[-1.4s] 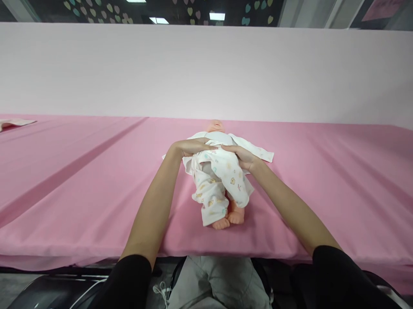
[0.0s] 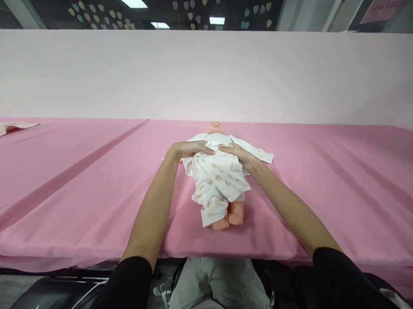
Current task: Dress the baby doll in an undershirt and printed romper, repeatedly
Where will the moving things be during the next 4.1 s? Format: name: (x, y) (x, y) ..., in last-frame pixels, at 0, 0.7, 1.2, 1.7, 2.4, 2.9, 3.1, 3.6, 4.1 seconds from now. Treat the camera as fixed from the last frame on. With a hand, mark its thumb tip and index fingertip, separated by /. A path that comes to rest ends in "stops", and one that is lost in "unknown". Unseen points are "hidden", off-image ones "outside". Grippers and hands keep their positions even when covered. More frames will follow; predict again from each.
left hand: (212, 159)/(219, 155) (217, 151)/(222, 147) (217, 154)/(224, 147) (210, 162)/(224, 153) (215, 165)/(224, 156) (212, 166)/(224, 159) (213, 168)/(225, 159) (210, 166)/(219, 152) (209, 174)/(217, 167)
right hand: (216, 149)/(214, 150) (220, 150)/(215, 148) (219, 153)/(214, 146) (217, 156)/(211, 146) (229, 162)/(214, 148) (226, 165)/(216, 151) (225, 163)/(219, 149) (247, 215)/(229, 214) (234, 159)/(241, 134)

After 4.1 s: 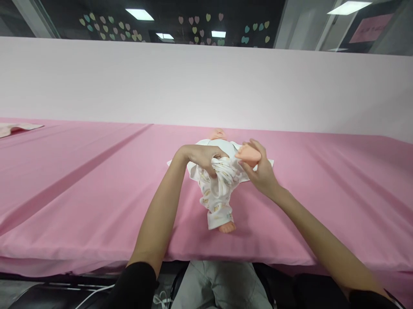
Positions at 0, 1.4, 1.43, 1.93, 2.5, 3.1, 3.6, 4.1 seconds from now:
white printed baby pants: (217, 185) (222, 186) (222, 186) (223, 186) (222, 186) (223, 187) (223, 189) (223, 191)
left hand: (216, 178)/(223, 172) (228, 162)/(236, 165) (228, 162)/(236, 165) (231, 162)/(227, 163) (228, 167)/(237, 157) (227, 170)/(238, 160) (220, 178)/(235, 166) (220, 180)/(230, 173)
right hand: (239, 164)/(246, 142) (237, 169)/(238, 151) (238, 169)/(238, 151) (234, 167)/(238, 163) (232, 173)/(234, 169) (239, 184)/(230, 166) (240, 188)/(230, 172) (242, 186)/(230, 167)

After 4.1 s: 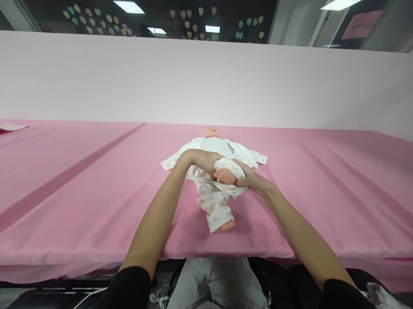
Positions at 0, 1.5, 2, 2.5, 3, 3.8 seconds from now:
white printed baby pants: (217, 189) (224, 186) stops
left hand: (213, 178)/(224, 171) (218, 175)/(221, 171) (225, 159)/(219, 167) (229, 165)/(221, 167) (227, 175)/(228, 165) (201, 170)/(200, 172)
right hand: (236, 184)/(224, 165) (248, 175)/(240, 175) (238, 158)/(238, 166) (231, 180)/(247, 174) (230, 164)/(235, 164) (240, 163)/(243, 168)

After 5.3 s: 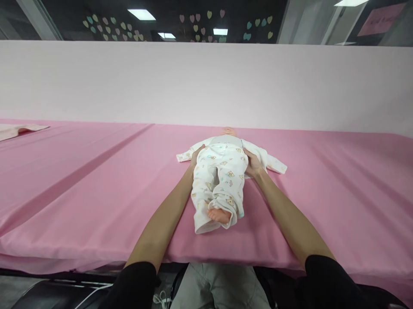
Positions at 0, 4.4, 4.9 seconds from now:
white printed baby pants: (219, 179) (232, 185) (233, 183)

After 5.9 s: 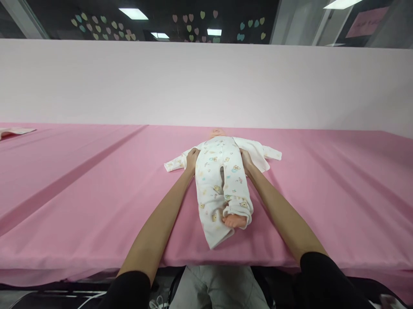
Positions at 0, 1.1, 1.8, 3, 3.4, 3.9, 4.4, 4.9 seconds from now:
white printed baby pants: (222, 184) (229, 198) stops
left hand: (199, 151)/(198, 156) (198, 158)/(190, 158) (249, 160)/(253, 159) (223, 141)/(222, 143) (221, 142)/(223, 140) (220, 143)/(223, 141) (221, 140)/(221, 141) (219, 143)/(219, 141)
right hand: (235, 146)/(236, 154) (257, 154)/(257, 156) (246, 138)/(244, 133) (229, 141)/(227, 142) (228, 140)/(224, 140) (228, 142)/(224, 143) (224, 142)/(223, 142) (225, 142)/(223, 143)

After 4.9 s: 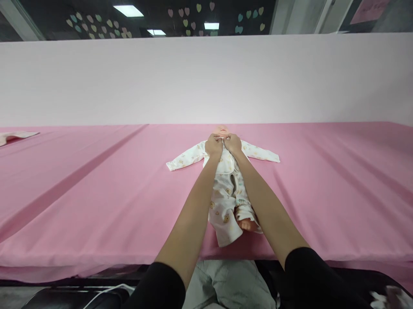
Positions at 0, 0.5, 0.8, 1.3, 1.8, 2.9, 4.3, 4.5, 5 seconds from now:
left hand: (219, 139)/(220, 137) (218, 143)/(220, 138) (225, 146)/(226, 146) (225, 146)/(226, 146) (222, 147)/(224, 143) (223, 147)/(226, 145) (222, 145)/(219, 140) stops
right hand: (225, 139)/(223, 139) (229, 139)/(228, 139) (231, 145)/(229, 145) (233, 141)/(227, 141) (227, 146)/(225, 146) (235, 142)/(231, 144) (226, 146)/(226, 147) (224, 146)/(226, 148) (227, 145)/(227, 150)

